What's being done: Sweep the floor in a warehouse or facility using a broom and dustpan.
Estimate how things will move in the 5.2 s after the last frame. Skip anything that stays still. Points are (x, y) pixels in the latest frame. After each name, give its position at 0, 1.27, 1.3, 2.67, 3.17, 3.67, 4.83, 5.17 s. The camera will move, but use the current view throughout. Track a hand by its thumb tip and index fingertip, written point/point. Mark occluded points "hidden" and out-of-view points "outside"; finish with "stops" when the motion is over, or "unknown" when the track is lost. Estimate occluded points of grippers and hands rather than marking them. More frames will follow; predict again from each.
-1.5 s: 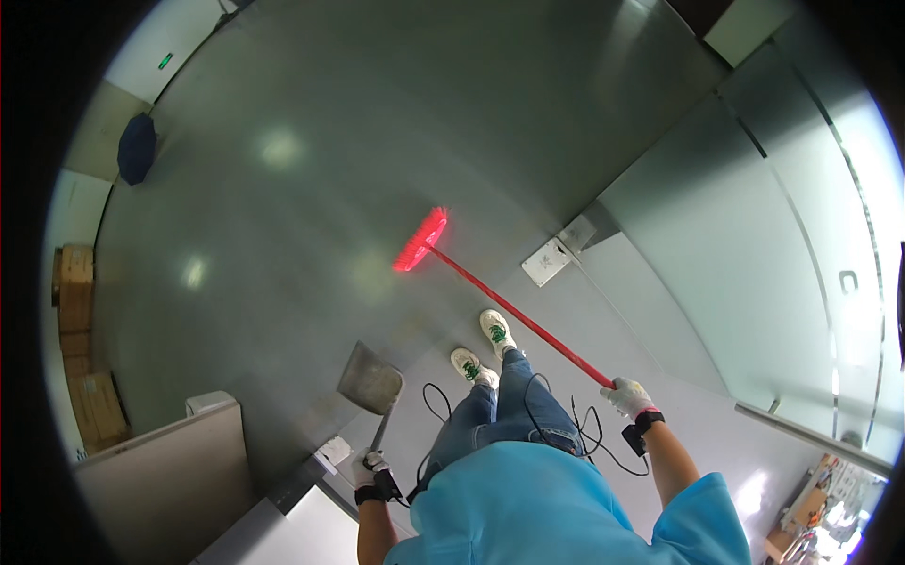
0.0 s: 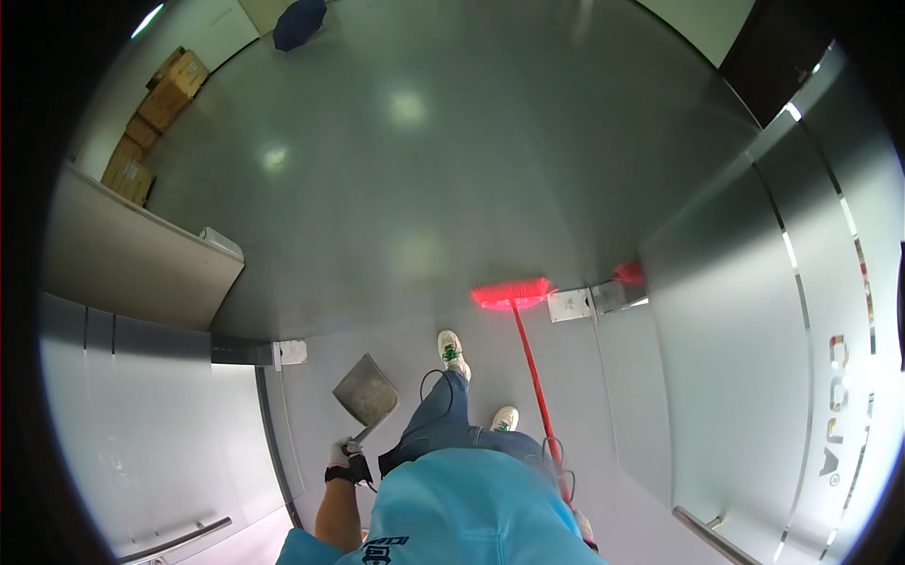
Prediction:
red broom: (534, 379) (545, 272) (554, 270) (560, 239) (579, 121) (548, 209) (458, 229) (572, 216)
grey long-handled dustpan: (368, 397) (374, 358) (376, 357) (365, 343) (361, 222) (400, 133) (484, 90) (493, 72)
left hand: (347, 432)/(344, 438) (366, 422)/(363, 428) (368, 417)/(366, 423) (349, 384)/(345, 389) (316, 252)/(318, 258) (367, 136)/(362, 135) (447, 78)/(436, 71) (472, 58)/(463, 53)
right hand: (569, 503)/(574, 514) (582, 397)/(582, 406) (588, 386)/(587, 391) (570, 388)/(577, 406) (588, 186)/(587, 203) (471, 306)/(462, 327) (327, 235)/(320, 243) (469, 225)/(456, 236)

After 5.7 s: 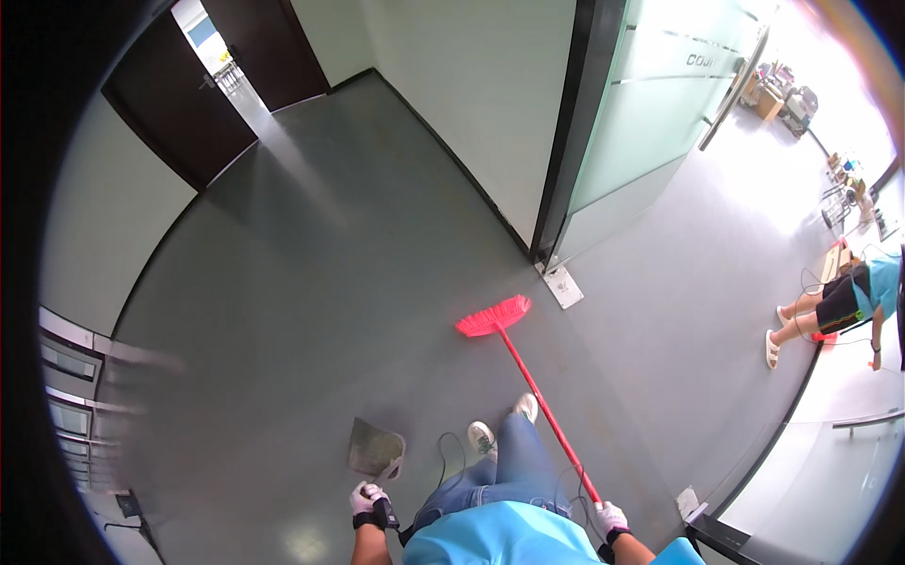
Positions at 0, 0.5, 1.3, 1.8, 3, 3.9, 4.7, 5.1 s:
red broom: (537, 394) (517, 326) (511, 309) (502, 277) (511, 304) (493, 308) (512, 357) (497, 322)
grey long-handled dustpan: (376, 452) (385, 379) (366, 316) (372, 313) (378, 316) (376, 315) (364, 351) (358, 370)
left hand: (363, 477)/(361, 488) (371, 436)/(372, 444) (362, 354)/(357, 362) (361, 339)/(358, 344) (348, 341)/(353, 343) (343, 338)/(341, 341) (323, 370)/(322, 373) (322, 389)/(323, 392)
right hand: (596, 496)/(601, 504) (586, 415)/(595, 425) (592, 419)/(599, 426) (586, 353)/(593, 364) (587, 402)/(596, 416) (499, 434)/(489, 454) (514, 463)/(502, 480) (529, 441)/(523, 462)

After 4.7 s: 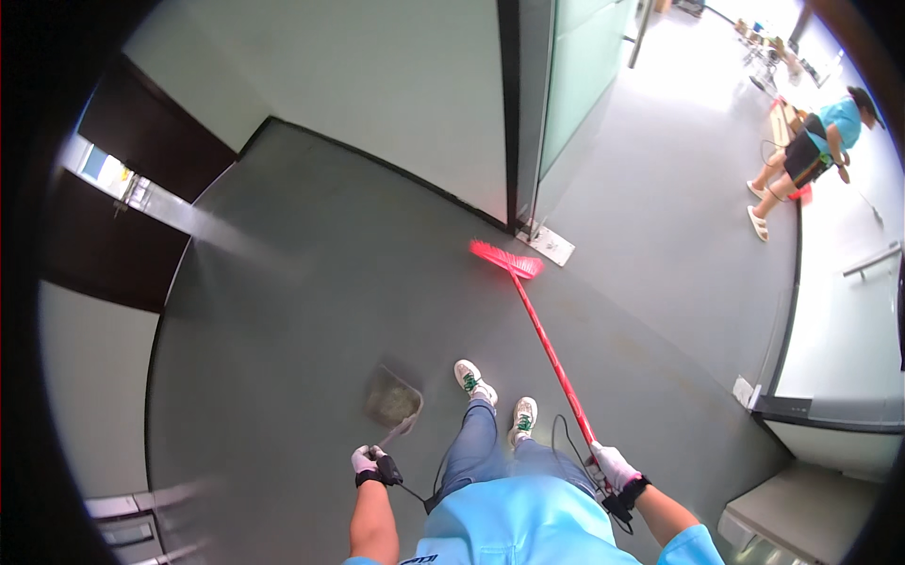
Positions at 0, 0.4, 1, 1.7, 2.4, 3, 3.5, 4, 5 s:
red broom: (546, 343) (518, 317) (538, 354) (575, 341) (619, 369) (594, 355) (484, 403) (401, 406) (382, 432)
grey long-handled dustpan: (394, 403) (398, 423) (401, 416) (415, 398) (414, 414) (386, 361) (408, 353) (416, 341) (417, 359)
left hand: (366, 441)/(366, 445) (374, 459)/(376, 461) (369, 452)/(369, 455) (364, 442)/(366, 444) (355, 433)/(359, 443) (325, 383)/(325, 382) (351, 366)/(359, 361) (374, 349)/(380, 346) (366, 346)/(358, 351)
right hand: (597, 441)/(593, 460) (603, 415)/(605, 436) (604, 460)/(608, 471) (604, 450)/(602, 465) (611, 476)/(606, 492) (546, 433)/(538, 445) (439, 510)/(435, 520) (395, 553)/(386, 562) (377, 536)/(380, 544)

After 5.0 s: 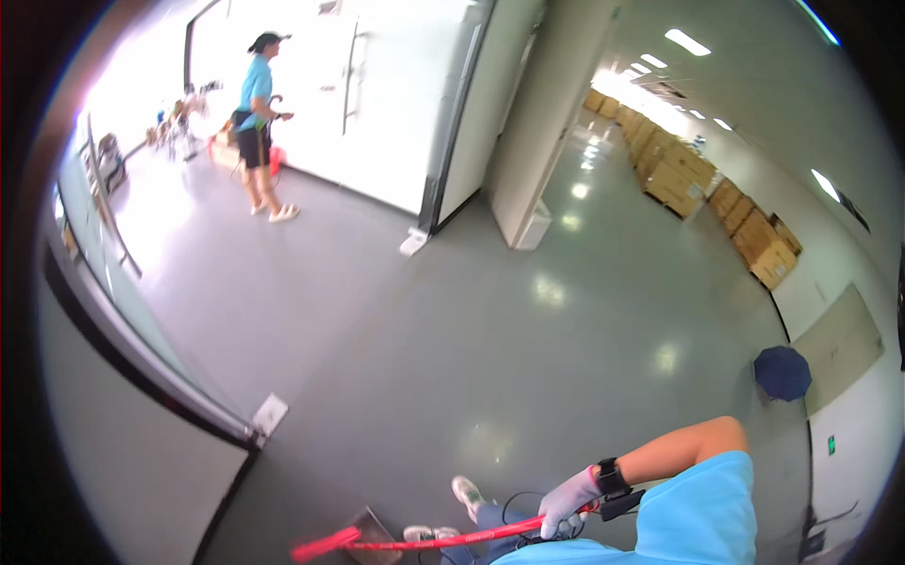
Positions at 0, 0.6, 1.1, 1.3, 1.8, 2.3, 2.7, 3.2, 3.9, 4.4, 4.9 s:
red broom: (417, 544) (422, 524) (588, 540) (602, 547) (409, 522) outside outside outside outside outside hidden
grey long-handled dustpan: (372, 541) (378, 553) outside outside outside outside outside outside outside outside outside
left hand: outside outside (418, 550)/(423, 559) (429, 537)/(431, 547) outside outside outside outside outside outside outside
right hand: (547, 530)/(558, 525) (552, 540)/(551, 536) (618, 550)/(614, 546) (626, 558)/(623, 554) (548, 538)/(558, 536) outside/(417, 564) (298, 553)/(311, 552) (224, 540)/(234, 539) outside outside outside

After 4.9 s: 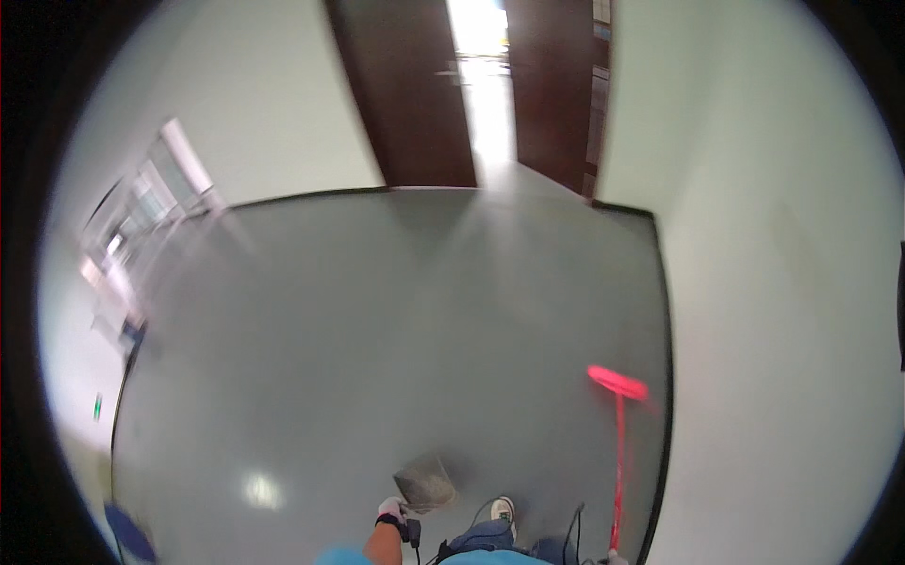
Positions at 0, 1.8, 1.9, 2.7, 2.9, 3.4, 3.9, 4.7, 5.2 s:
red broom: (621, 449) (670, 224) (666, 223) (652, 205) (643, 196) (634, 199) (576, 208) (573, 195) (578, 179)
grey long-handled dustpan: (423, 486) (586, 220) (583, 216) (543, 223) (525, 213) (532, 163) (562, 139) (573, 165) (568, 161)
left hand: (401, 503)/(403, 505) (525, 271)/(526, 273) (527, 267)/(528, 269) (499, 251)/(500, 252) (487, 245)/(489, 245) (488, 194)/(488, 194) (519, 172)/(517, 173) (545, 183)/(542, 187) (541, 178)/(539, 182)
right hand: (611, 556)/outside (681, 265)/(681, 275) (680, 260)/(679, 270) (660, 237)/(658, 242) (647, 225)/(646, 229) (629, 222)/(623, 226) (525, 207)/(514, 206) (532, 186)/(523, 186) (546, 174)/(544, 175)

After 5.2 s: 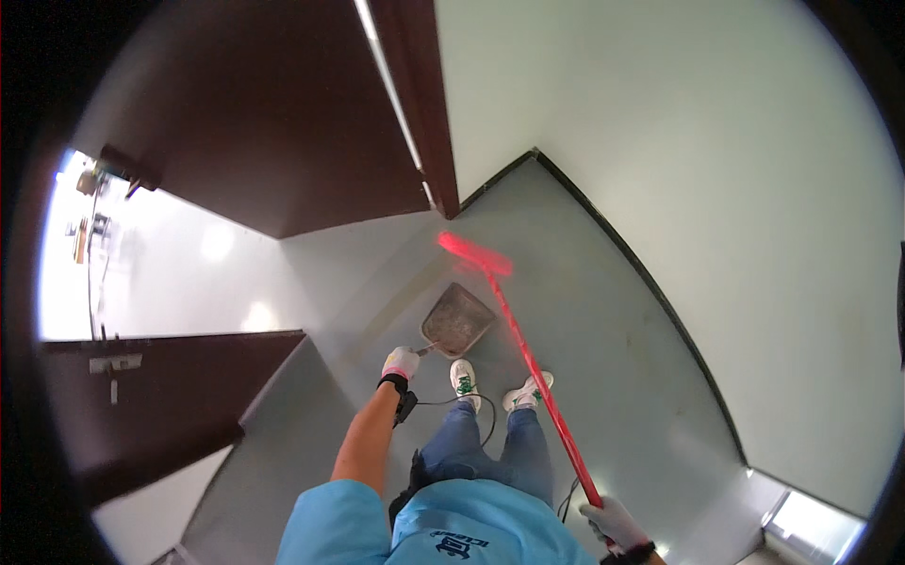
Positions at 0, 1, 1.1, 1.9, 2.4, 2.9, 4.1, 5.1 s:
red broom: (530, 360) (443, 335) (453, 320) (447, 150) (455, 111) (385, 132) (381, 251) (449, 289)
grey long-handled dustpan: (457, 322) (332, 376) (326, 371) (333, 360) (309, 398) (285, 440) stops
dark brown door leaf with electronic lock: (269, 120) (269, 120) (269, 120) (269, 120) (269, 120) (269, 120) (184, 161) (235, 184)
left hand: (412, 350)/(411, 352) (360, 427)/(361, 427) (353, 432)/(356, 433) (317, 441)/(324, 443) (212, 369)/(220, 377) (158, 231)/(152, 238) (153, 272)/(155, 271) (276, 379)/(276, 379)
right hand: (584, 507)/(589, 516) (578, 458)/(587, 462) (578, 443)/(588, 445) (503, 126)/(492, 152) (491, 99)/(466, 134) (423, 114)/(421, 122) (483, 141)/(469, 157) (546, 255)/(539, 269)

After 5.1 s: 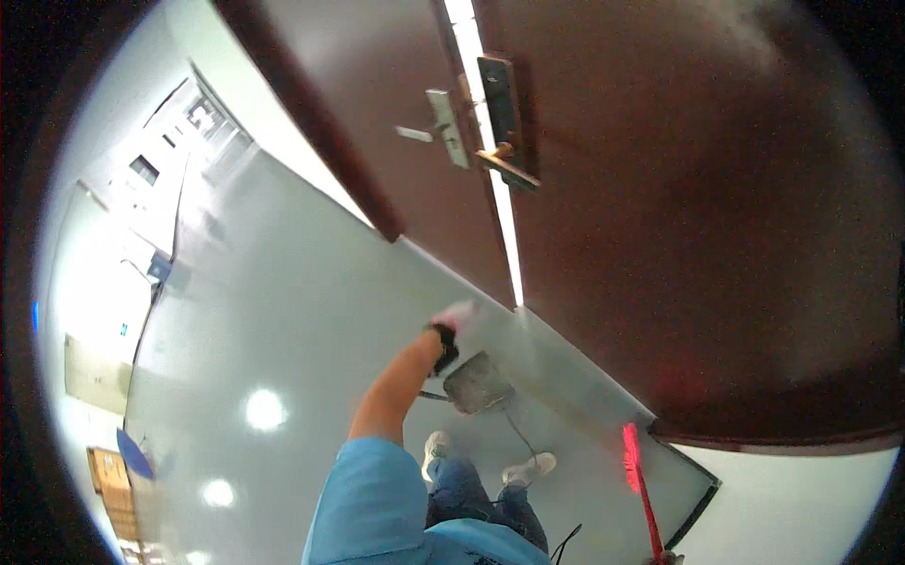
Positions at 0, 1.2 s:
grey long-handled dustpan: (475, 386) (300, 379)
left hand: (500, 314)/(496, 309) (341, 425)/(342, 431)
right hand: (683, 564)/(671, 560) (492, 395)/(491, 403)

